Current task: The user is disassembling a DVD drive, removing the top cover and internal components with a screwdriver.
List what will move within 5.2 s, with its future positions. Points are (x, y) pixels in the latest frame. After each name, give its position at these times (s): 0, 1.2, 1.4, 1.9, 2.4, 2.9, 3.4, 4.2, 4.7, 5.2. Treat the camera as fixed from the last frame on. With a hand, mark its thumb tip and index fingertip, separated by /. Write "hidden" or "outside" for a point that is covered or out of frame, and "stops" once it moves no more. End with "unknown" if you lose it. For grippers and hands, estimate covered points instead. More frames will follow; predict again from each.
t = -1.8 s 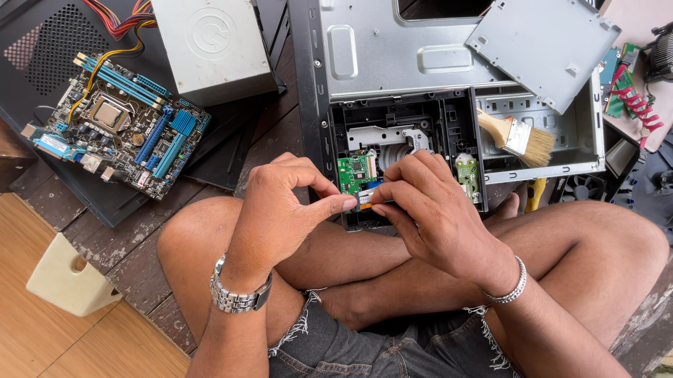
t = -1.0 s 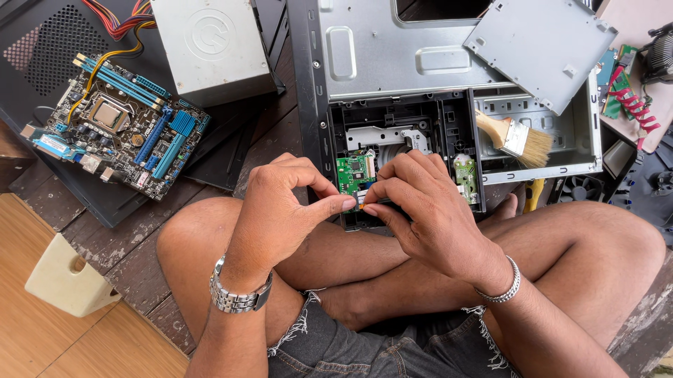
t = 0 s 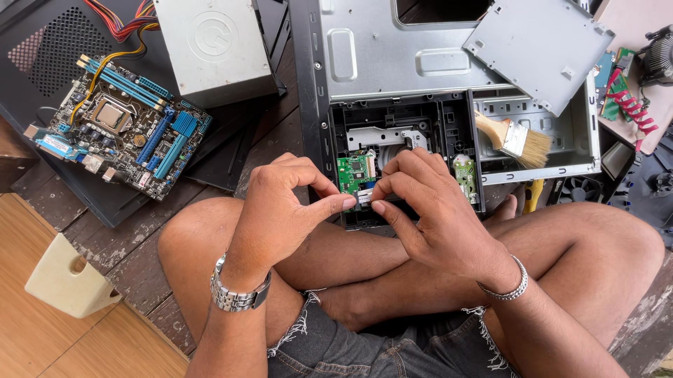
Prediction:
left hand: (356, 199)/(340, 204) (354, 189)/(356, 195) (365, 204)/(366, 198) (370, 194)/(366, 197) (369, 193)/(367, 197) (370, 185)/(362, 202) (370, 185)/(363, 198) stops

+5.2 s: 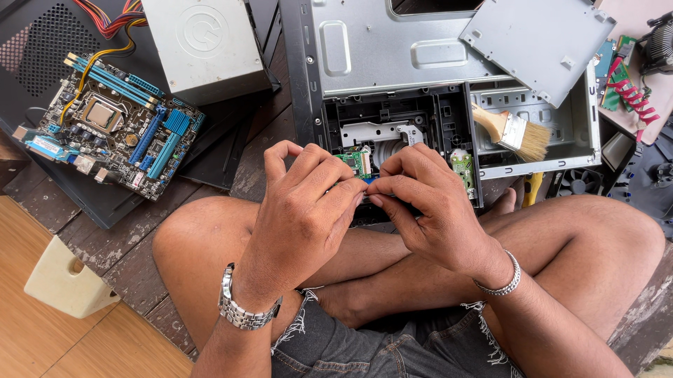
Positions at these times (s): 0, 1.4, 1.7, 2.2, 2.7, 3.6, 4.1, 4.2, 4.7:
left hand: (362, 187)/(361, 193) (358, 183)/(355, 197) (359, 186)/(361, 193) (365, 192)/(357, 197) (363, 190)/(355, 201) (367, 200)/(358, 213) (355, 188)/(347, 205) (354, 188)/(345, 206) (355, 192)/(344, 212)
right hand: (371, 190)/(371, 192) (372, 188)/(372, 190) (374, 188)/(373, 191) (370, 191)/(368, 188) (370, 194)/(371, 190) (366, 206)/(374, 205) (360, 200)/(363, 195) stops

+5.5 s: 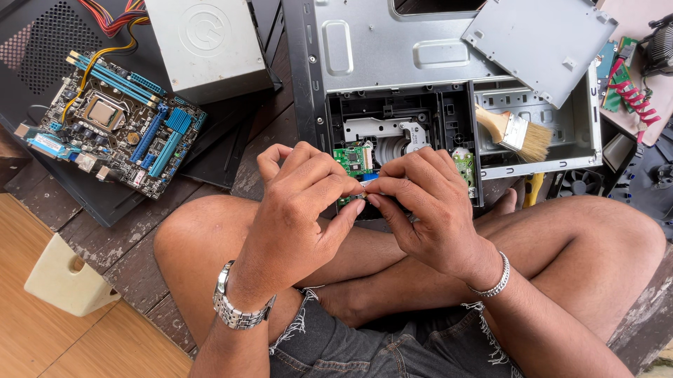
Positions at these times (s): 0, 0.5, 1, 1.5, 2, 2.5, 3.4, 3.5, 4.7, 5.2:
left hand: (363, 197)/(361, 199) (368, 193)/(361, 201) (368, 192)/(361, 200) (369, 195)/(363, 199) (378, 188)/(367, 193) (372, 173)/(358, 196) (365, 172)/(357, 197) (365, 174)/(360, 194) (372, 195)/(362, 202) (360, 191)/(357, 205)
right hand: (370, 191)/(367, 185) (371, 191)/(368, 185) (370, 192)/(369, 188) (372, 191)/(370, 187) (375, 190)/(370, 189) (377, 189)/(372, 189) (376, 189)/(369, 188) (375, 191)/(369, 188) (369, 200)/(373, 201) (367, 200)/(372, 199)

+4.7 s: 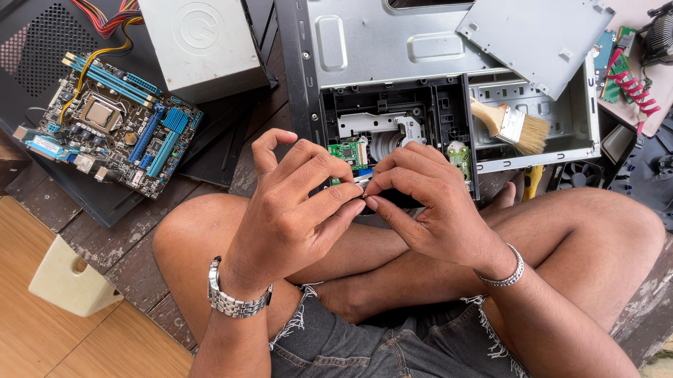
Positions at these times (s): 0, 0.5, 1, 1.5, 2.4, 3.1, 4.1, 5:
left hand: (367, 191)/(357, 198) (355, 187)/(352, 201) (354, 187)/(350, 199) (355, 189)/(351, 200) (355, 190)/(354, 198) (367, 187)/(360, 187) (358, 184)/(352, 195) (358, 181)/(356, 191)
right hand: (364, 196)/(368, 197) (362, 196)/(367, 195) (359, 195)/(365, 185) stops

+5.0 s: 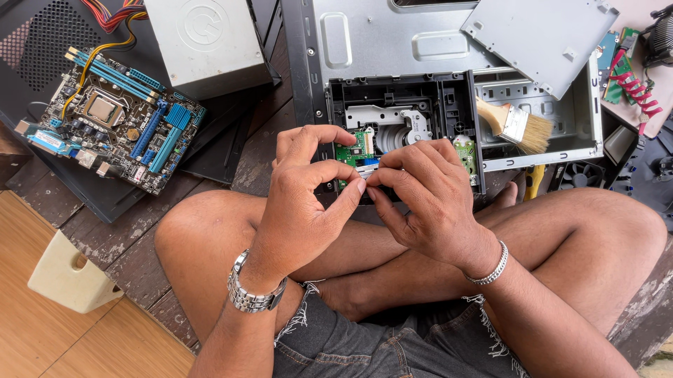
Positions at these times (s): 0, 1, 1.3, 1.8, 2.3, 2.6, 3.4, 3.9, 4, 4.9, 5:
left hand: (362, 177)/(360, 188) (365, 181)/(365, 175) (365, 170)/(355, 178) (366, 175)/(361, 187) (366, 215)/(345, 169) (364, 214)/(345, 170) (360, 225)/(344, 187) stops
right hand: (369, 183)/(372, 180) (366, 177)/(367, 173) (369, 177)/(371, 174) (369, 182)/(371, 183) (369, 183)/(377, 190) (366, 178)/(373, 191) (364, 188)/(377, 200) (367, 189)/(385, 199) (368, 188)/(382, 200) (368, 192)/(373, 193) (368, 191)/(373, 192)

